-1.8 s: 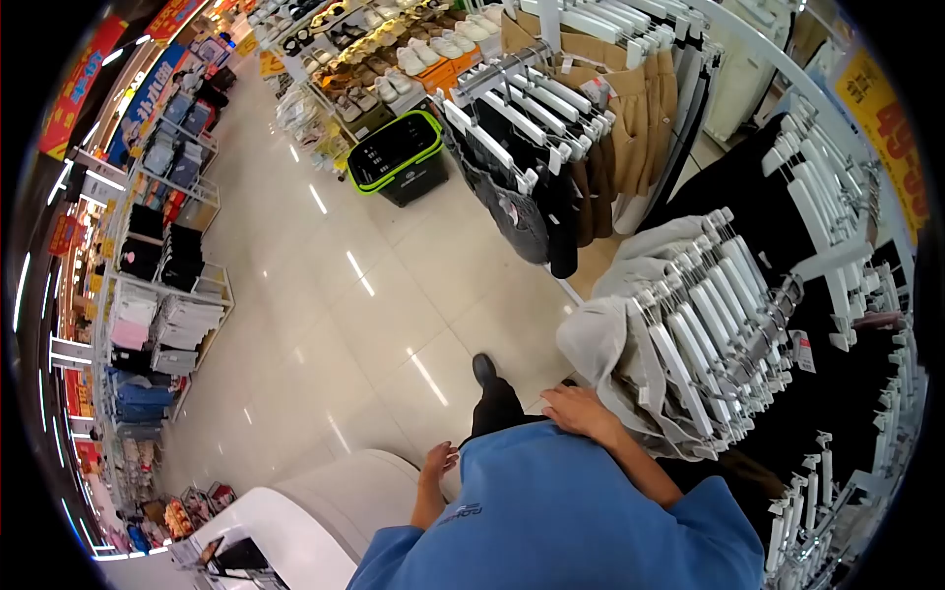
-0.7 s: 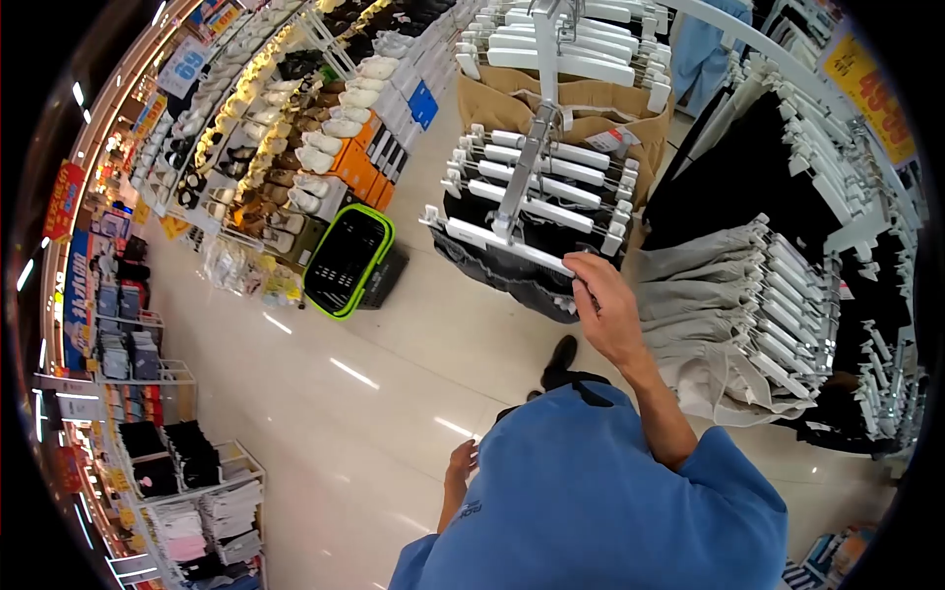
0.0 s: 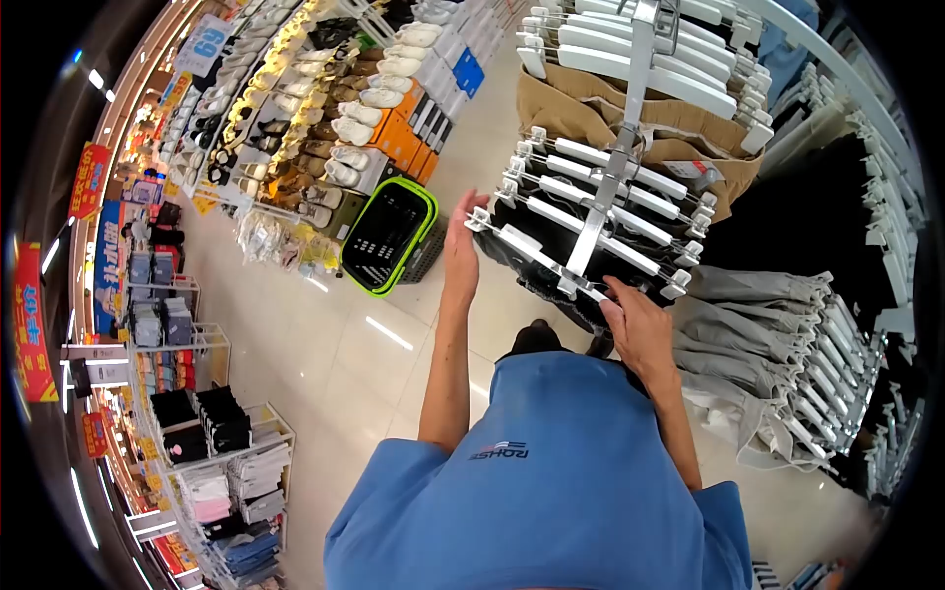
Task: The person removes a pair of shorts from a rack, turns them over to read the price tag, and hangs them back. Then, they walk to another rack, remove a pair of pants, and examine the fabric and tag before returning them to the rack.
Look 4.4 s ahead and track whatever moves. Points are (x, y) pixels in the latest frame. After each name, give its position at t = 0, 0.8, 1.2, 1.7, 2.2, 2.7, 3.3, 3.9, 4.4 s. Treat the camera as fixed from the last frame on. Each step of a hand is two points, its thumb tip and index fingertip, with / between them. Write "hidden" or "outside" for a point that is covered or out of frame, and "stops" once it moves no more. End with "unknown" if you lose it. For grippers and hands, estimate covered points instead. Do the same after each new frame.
dark gray denim shorts on white clip hanger: (543, 276) (583, 305) (591, 313) (587, 306) (574, 295) (555, 322) (565, 323) (564, 328) (559, 316)
left hand: (463, 214)/(474, 192) (488, 274)/(493, 246) (493, 300)/(502, 279) (499, 326)/(499, 317) (511, 353)/(514, 341) (490, 359)/(510, 358) (455, 328)/(502, 329) (461, 346)/(496, 352) (479, 345)/(506, 349)
right hand: (606, 306)/(612, 283) (617, 306)/(632, 281) (637, 318)/(654, 302) (613, 350)/(622, 343) (589, 379)/(597, 367) (630, 389)/(615, 378) (609, 404)/(599, 389) (623, 425)/(598, 397) (587, 432)/(578, 392)

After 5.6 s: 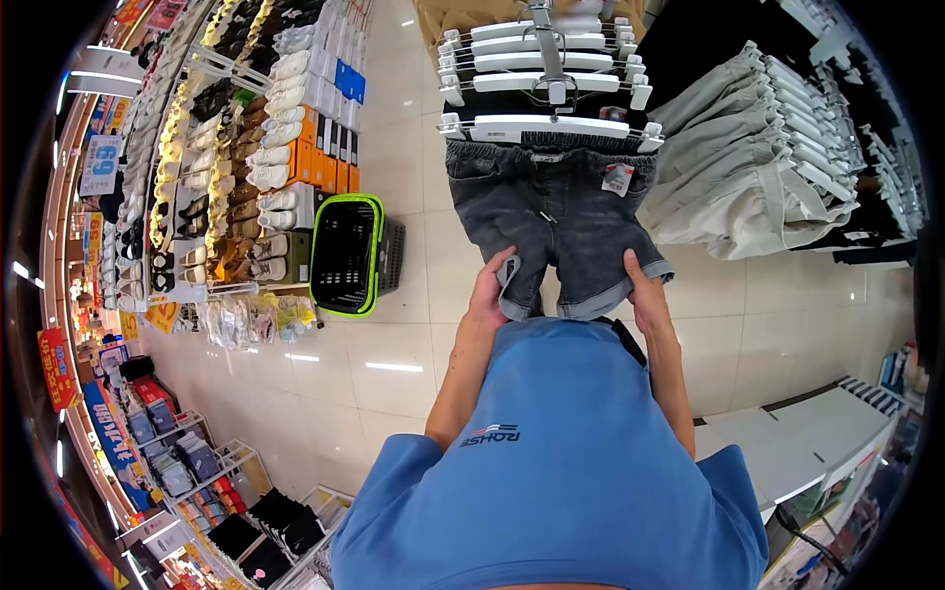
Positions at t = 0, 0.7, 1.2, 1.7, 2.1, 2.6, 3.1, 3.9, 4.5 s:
dark gray denim shorts on white clip hanger: (552, 214) (549, 213) (536, 207) (533, 213) (539, 216) (534, 218) (538, 221) (544, 220) (533, 192)
left hand: (508, 249)/(526, 253) (510, 247)/(525, 250) (500, 253)/(521, 251) (504, 262)/(521, 263) (503, 261)/(520, 260) (507, 263)/(525, 263) (508, 264)/(527, 265) (509, 265)/(527, 266) (509, 252)/(508, 242)
right hand: (630, 250)/(633, 245) (632, 277)/(644, 299) (603, 193)/(611, 175) (600, 196)/(598, 182) (607, 204)/(599, 195) (611, 207)/(602, 198) (609, 195)/(600, 188) (624, 188)/(606, 189) (626, 192)/(614, 189)

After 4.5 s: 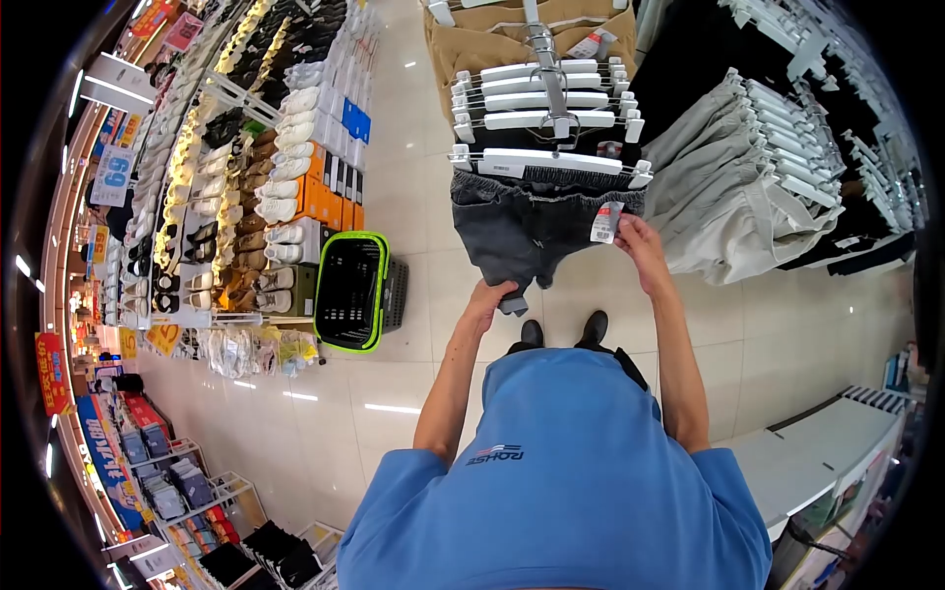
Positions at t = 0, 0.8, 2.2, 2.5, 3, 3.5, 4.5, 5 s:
dark gray denim shorts on white clip hanger: (537, 224) (529, 230) (530, 240) (527, 240) (527, 241) (528, 243) (582, 263) (596, 260)
left hand: (515, 282)/(514, 273) (492, 257)/(521, 254) (494, 275)/(502, 273) (478, 272)/(498, 266) (462, 271)/(494, 256) (463, 271)/(495, 257) (474, 300)/(455, 288) (617, 327)/(613, 301)
right hand: (624, 220)/(613, 218) (548, 324)/(544, 265) (570, 237)/(577, 253) (566, 237)/(579, 258) (591, 267)/(590, 284) (586, 283)/(585, 284) (619, 308)/(622, 297) (630, 316)/(628, 275)

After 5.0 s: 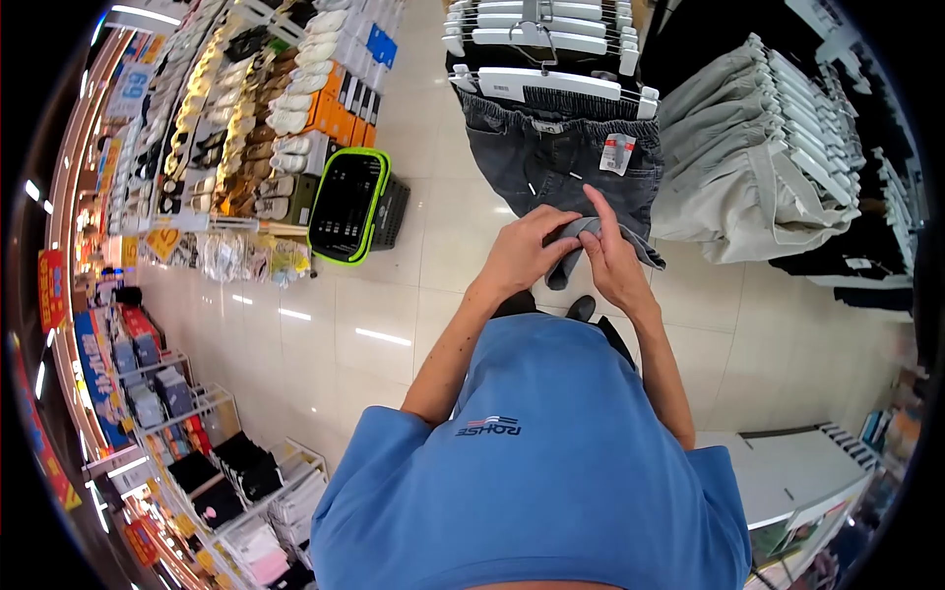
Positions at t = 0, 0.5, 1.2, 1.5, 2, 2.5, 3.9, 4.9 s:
dark gray denim shorts on white clip hanger: (558, 170) (559, 188) (564, 194) (562, 198) (566, 204) (574, 206) (517, 112) (480, 100)
left hand: (574, 245)/(573, 217) (513, 207)/(529, 200) (492, 206)/(515, 200) (518, 217)/(528, 213) (533, 207)/(547, 222) (534, 197)/(547, 203) (545, 185)/(557, 166) (476, 111)/(479, 96)
right hand: (587, 234)/(591, 191) (605, 259)/(626, 205) (633, 277)/(629, 252) (606, 290)/(604, 259) (591, 276)/(627, 233) (637, 234)/(620, 220) (593, 158)/(588, 131) (537, 114)/(508, 95)

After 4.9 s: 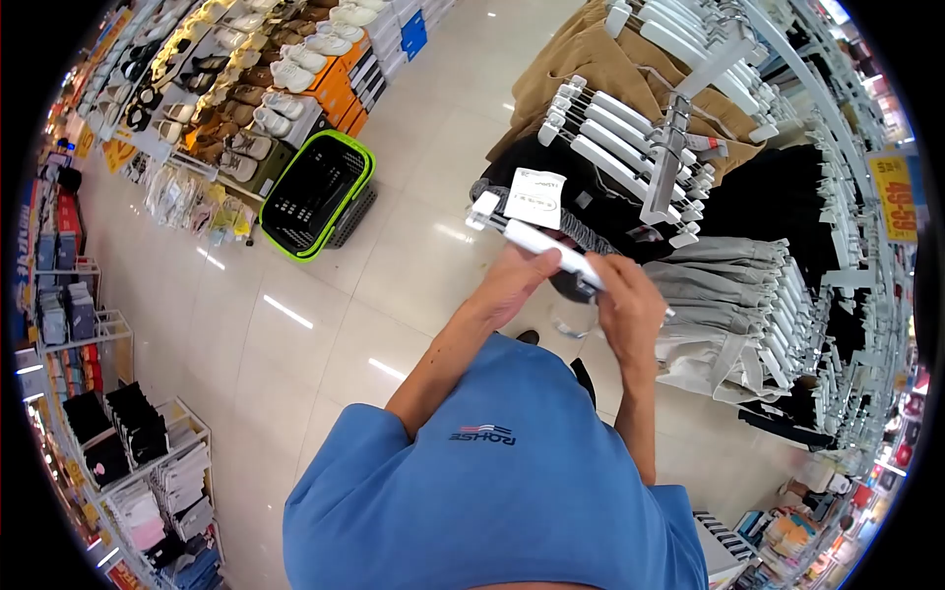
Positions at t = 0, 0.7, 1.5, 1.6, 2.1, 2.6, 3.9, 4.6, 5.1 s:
dark gray denim shorts on white clip hanger: (561, 239) (526, 259) (527, 271) (528, 274) (535, 267) (574, 321) (591, 345) (588, 345) (599, 349)
left hand: (555, 252)/(555, 223) (527, 278)/(534, 265) (522, 289)/(528, 275) (522, 289)/(526, 274) (550, 287)/(549, 270) (548, 283)/(545, 259) (525, 315)/(524, 299) (530, 254)/(523, 261) (568, 280)/(574, 284)
right hand: (607, 285)/(596, 259) (567, 336)/(563, 307) (565, 347)/(565, 317) (567, 346)/(569, 314) (579, 331)/(583, 303) (607, 319)/(604, 317) (698, 338)/(680, 307) (660, 361)/(653, 337) (683, 364)/(672, 346)

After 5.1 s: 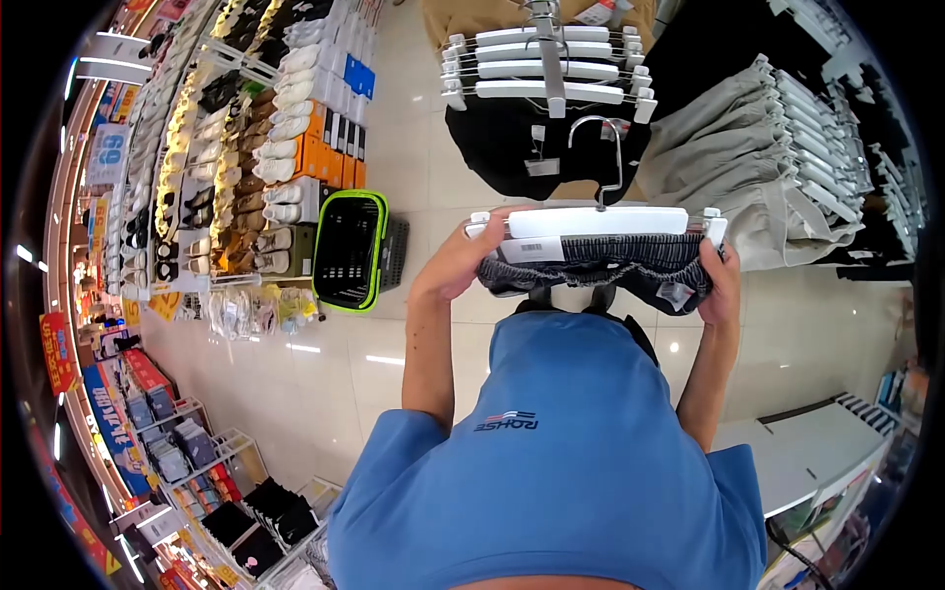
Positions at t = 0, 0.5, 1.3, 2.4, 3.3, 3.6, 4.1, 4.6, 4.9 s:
dark gray denim shorts on white clip hanger: (594, 265) (602, 266) (580, 258) (612, 209) (581, 185) (573, 182) (561, 178) (562, 173) (555, 174)
left hand: (502, 215)/(535, 215) (529, 238)/(530, 210) (510, 235)/(512, 202) (536, 194)/(514, 172) (515, 174)/(469, 136) (514, 181)/(469, 141) (501, 178)/(456, 145) (494, 182)/(461, 143) (492, 178)/(463, 140)
right hand: (705, 240)/(688, 226) (716, 237)/(698, 226) (704, 245)/(690, 232) (708, 185)/(685, 172) (655, 185)/(643, 174) (652, 178)/(643, 168) (639, 172)/(631, 163) (653, 169)/(656, 146) (622, 133)/(623, 101)

